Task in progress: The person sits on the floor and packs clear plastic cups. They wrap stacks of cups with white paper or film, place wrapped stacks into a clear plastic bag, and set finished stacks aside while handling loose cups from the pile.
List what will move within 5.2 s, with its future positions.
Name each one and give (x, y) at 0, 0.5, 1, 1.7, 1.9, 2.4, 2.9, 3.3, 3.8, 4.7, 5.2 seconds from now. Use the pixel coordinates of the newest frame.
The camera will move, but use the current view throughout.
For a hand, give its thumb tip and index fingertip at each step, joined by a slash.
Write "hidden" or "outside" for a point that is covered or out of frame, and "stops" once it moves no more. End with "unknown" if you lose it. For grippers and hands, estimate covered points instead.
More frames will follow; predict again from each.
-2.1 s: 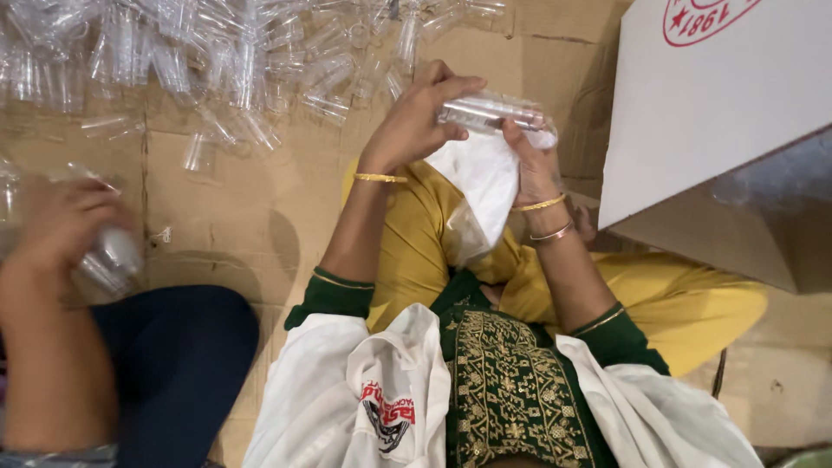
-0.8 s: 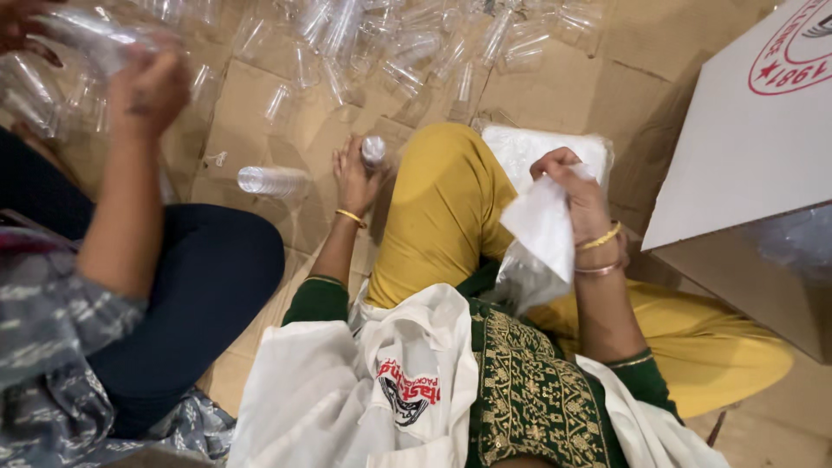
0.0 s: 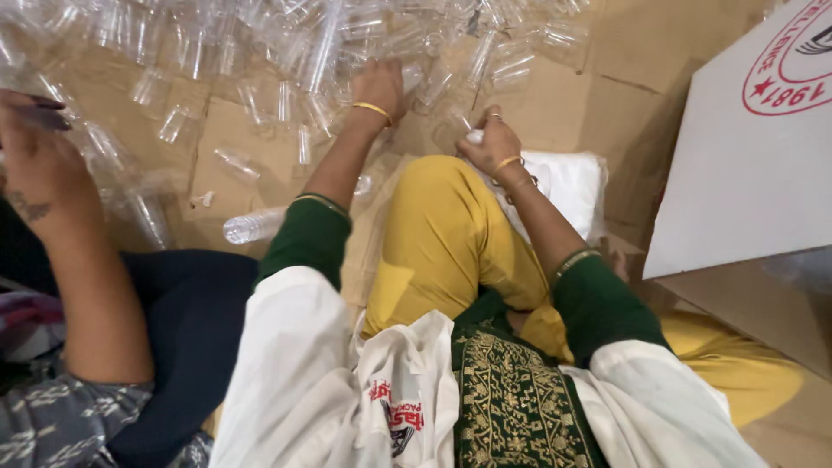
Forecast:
bunch of white plastic bags: (501, 182) (510, 217) (552, 249) (534, 268) (538, 281) (513, 284) (484, 278) (509, 258) (502, 281) (523, 271) (534, 266)
stack of clear plastic cups: (462, 126) (512, 127) (588, 167) (523, 189) (493, 204) (451, 191) (452, 192) (462, 215) (483, 239) (493, 212) (526, 199)
few nested clear cups: hidden hidden hidden hidden hidden hidden hidden hidden hidden (397, 157) (356, 135)
left hand: (408, 87)/(400, 54) (518, 172)/(520, 115) (465, 133)/(472, 105) (495, 193)/(513, 147) (484, 211)/(476, 131) (474, 220)/(466, 157) (477, 224)/(456, 171) (463, 241)/(455, 182) (461, 267)/(453, 232) (400, 173)/(380, 136) (327, 124)/(329, 104)
right hand: (455, 136)/(481, 112) (529, 156)/(526, 116) (610, 184)/(570, 178) (528, 232)/(554, 177) (564, 226)/(521, 212) (534, 197)/(489, 230) (471, 243)/(472, 179) (492, 223)/(525, 191) (525, 257)/(558, 180) (501, 244)/(541, 189) (541, 228)/(572, 184)

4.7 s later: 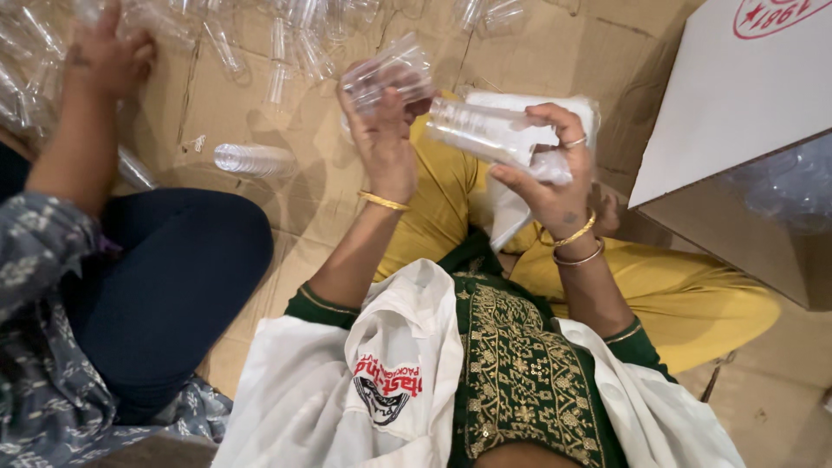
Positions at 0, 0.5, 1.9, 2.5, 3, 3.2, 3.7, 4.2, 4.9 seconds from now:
bunch of white plastic bags: (514, 202) (525, 201) (530, 213) (475, 207) (493, 212) (489, 188) (479, 173) (465, 180) (474, 191)
stack of clear plastic cups: (484, 134) (515, 126) (522, 152) (446, 112) (392, 105) (311, 89) (359, 108) (346, 111) (346, 111)
few nested clear cups: (387, 78) (347, 68) hidden hidden hidden hidden hidden hidden hidden
left hand: (390, 92)/(371, 59) (317, 51)/(319, 35) (297, 74)/(278, 49) (434, 139)/(426, 77) (421, 124)/(410, 80) (355, 101)/(317, 73) (376, 134)/(343, 97) (418, 145)/(409, 108) (462, 144)/(459, 135)
right hand: (492, 174)/(532, 116) (532, 160)/(564, 115) (535, 178)/(568, 134) (486, 156)/(499, 113) (507, 143)/(482, 146) (518, 154)/(518, 128) (521, 138)/(533, 132) (484, 139)/(497, 140) (490, 132)/(498, 123)

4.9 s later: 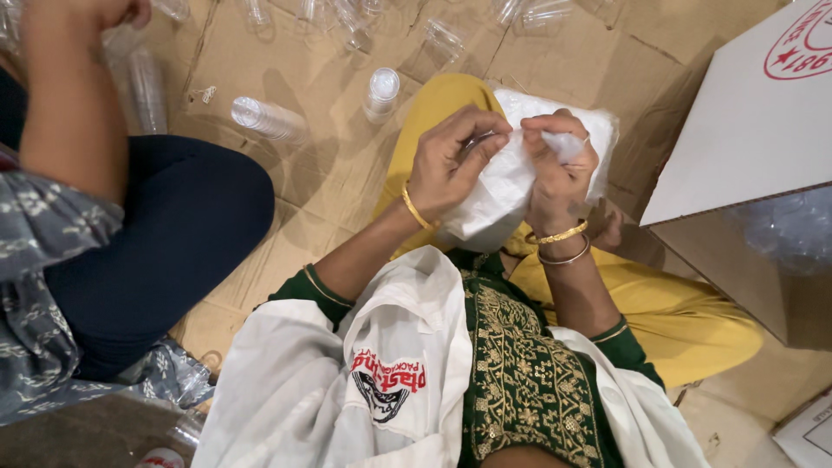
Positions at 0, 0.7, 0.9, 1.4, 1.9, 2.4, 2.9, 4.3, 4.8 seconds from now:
bunch of white plastic bags: (501, 189) (500, 185) (503, 189) (505, 188) (489, 191) (516, 355) (510, 207) (506, 97) (482, 138)
clear plastic sleeve bag: hidden hidden hidden hidden hidden hidden (494, 150) (391, 96) (391, 108)
left hand: (500, 139)/(497, 129) (504, 130)/(489, 136) (509, 145)/(501, 136) (525, 165)/(520, 145) (502, 160)/(497, 142) (473, 181)/(475, 138) (512, 148)/(505, 131) (372, 77)/(369, 85) (362, 127)/(340, 111)
right hand: (526, 131)/(535, 124) (522, 139)/(554, 135) (524, 137)/(565, 125) (554, 129)/(551, 134) (535, 120)/(529, 136) (691, 459)/(724, 418) (540, 152)/(571, 116) (410, 67)/(407, 54) (480, 85)/(474, 71)

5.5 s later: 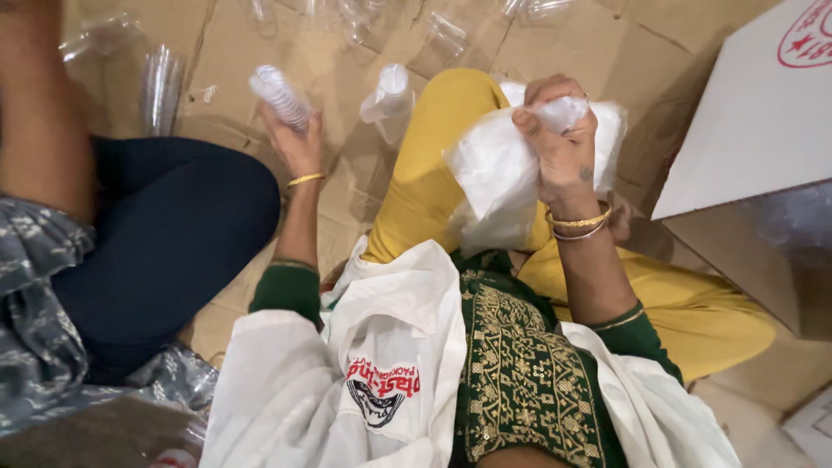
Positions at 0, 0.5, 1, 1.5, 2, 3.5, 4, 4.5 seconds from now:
bunch of white plastic bags: (501, 169) (500, 167) (463, 161) (458, 160) (460, 162) (451, 132) (458, 139) (447, 154)
stack of clear plastic cups: (389, 101) hidden hidden hidden hidden hidden (376, 76) (380, 75)
stack of clear plastic cups: (282, 97) (378, 73) (383, 89) (395, 72) (405, 58) hidden (387, 58) (385, 44)
clear plastic sleeve bag: hidden hidden hidden hidden hidden (417, 69) (388, 67) (380, 50)
left hand: (316, 103)/(257, 87) (407, 93)/(366, 40) (405, 118)/(386, 69) (413, 112)/(395, 56) (417, 110)/(403, 76) (372, 22)/outside (365, 101)/(365, 68) (396, 102)/(395, 83)
right hand: (514, 115)/(536, 107) (530, 103)/(533, 107) (478, 104)/(480, 97) (464, 101)/(462, 103) (470, 105)/(470, 109) (459, 28)/(467, 44) (421, 83)/(420, 66) (426, 92)/(426, 69)

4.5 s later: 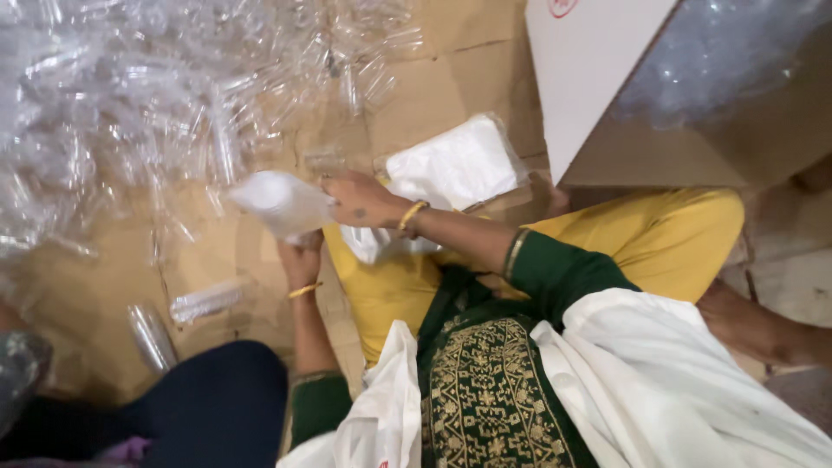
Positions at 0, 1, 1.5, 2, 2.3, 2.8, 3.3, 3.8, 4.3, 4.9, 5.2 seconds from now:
bunch of white plastic bags: (377, 237) (485, 282) (485, 279) (494, 280) (504, 259) (417, 197) (422, 218) (412, 238) (397, 247) stops
stack of clear plastic cups: (293, 218) (732, 40) hidden hidden hidden hidden hidden hidden hidden hidden hidden
stack of clear plastic cups: (277, 200) outside hidden hidden hidden hidden hidden hidden hidden hidden hidden
stack of clear plastic cups: (208, 302) (208, 302) (208, 302) (208, 302) (208, 302) (208, 302) (270, 245) (263, 246) stops
clear plastic sleeve bag: (279, 204) (756, 10) hidden hidden hidden hidden hidden hidden hidden hidden hidden
left hand: (318, 227)/(309, 214) (720, 78)/(693, 26) (826, 49)/outside (316, 165)/(293, 143) (328, 243)/(304, 230) (273, 276)/(226, 317) (307, 226)/(265, 227) (317, 243)/(262, 249) (332, 211)/(333, 206) (354, 208)/(354, 212) (357, 214)/(356, 212)
right hand: (329, 208)/(318, 193) (451, 237)/(454, 233) (450, 238)/(455, 235) (453, 237)/(459, 230) (485, 223)/(483, 217) (435, 166)/(426, 142) (429, 171)/(434, 149) (398, 182)/(404, 176) (391, 186)/(394, 184) (379, 195)/(389, 177) (379, 184)/(390, 176)

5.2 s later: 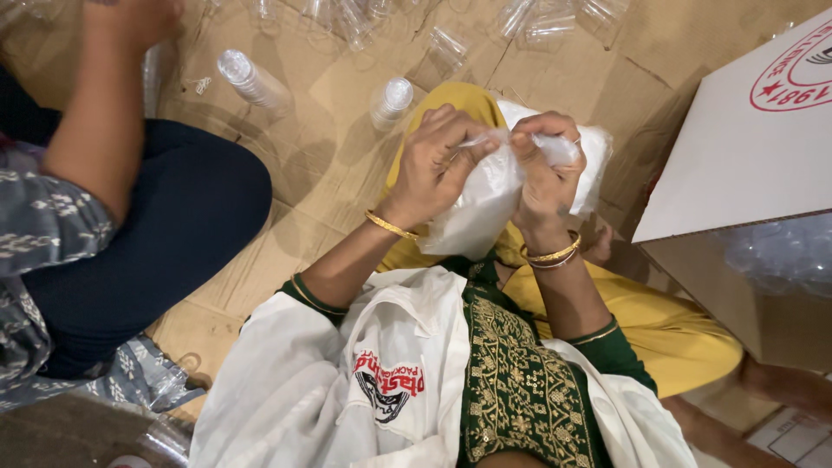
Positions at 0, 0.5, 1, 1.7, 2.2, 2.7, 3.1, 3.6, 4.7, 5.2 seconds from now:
bunch of white plastic bags: (484, 195) (485, 192) (484, 198) (522, 102) (477, 125) (484, 167) (488, 170) (491, 169) (484, 175) (486, 179)
stack of clear plastic cups: (254, 82) (254, 82) (254, 82) (254, 82) (254, 82) (232, 48) (279, 49) (399, 68) (399, 64) (400, 59)
clear plastic sleeve bag: hidden hidden (491, 159) (404, 97) (388, 107) (392, 108) (392, 108) hidden hidden hidden
left hand: (491, 146)/(484, 142) (493, 145)/(489, 129) (503, 161)/(495, 163) (383, 78)/(375, 76) (369, 103)/(347, 87) (280, 63)/(217, 49) (353, 74)/(330, 50) (423, 103)/(390, 55) (414, 112)/(404, 63) (406, 119)/(384, 46)
right hand: (514, 133)/(527, 134) (512, 136)/(539, 124) (529, 124)/(524, 134) (427, 71)/(425, 61) (458, 58)/(464, 37) (503, 119)/(521, 108) (527, 105)/(531, 115) (533, 101)/(528, 107) (510, 110)/(510, 119) (516, 109)/(509, 128)

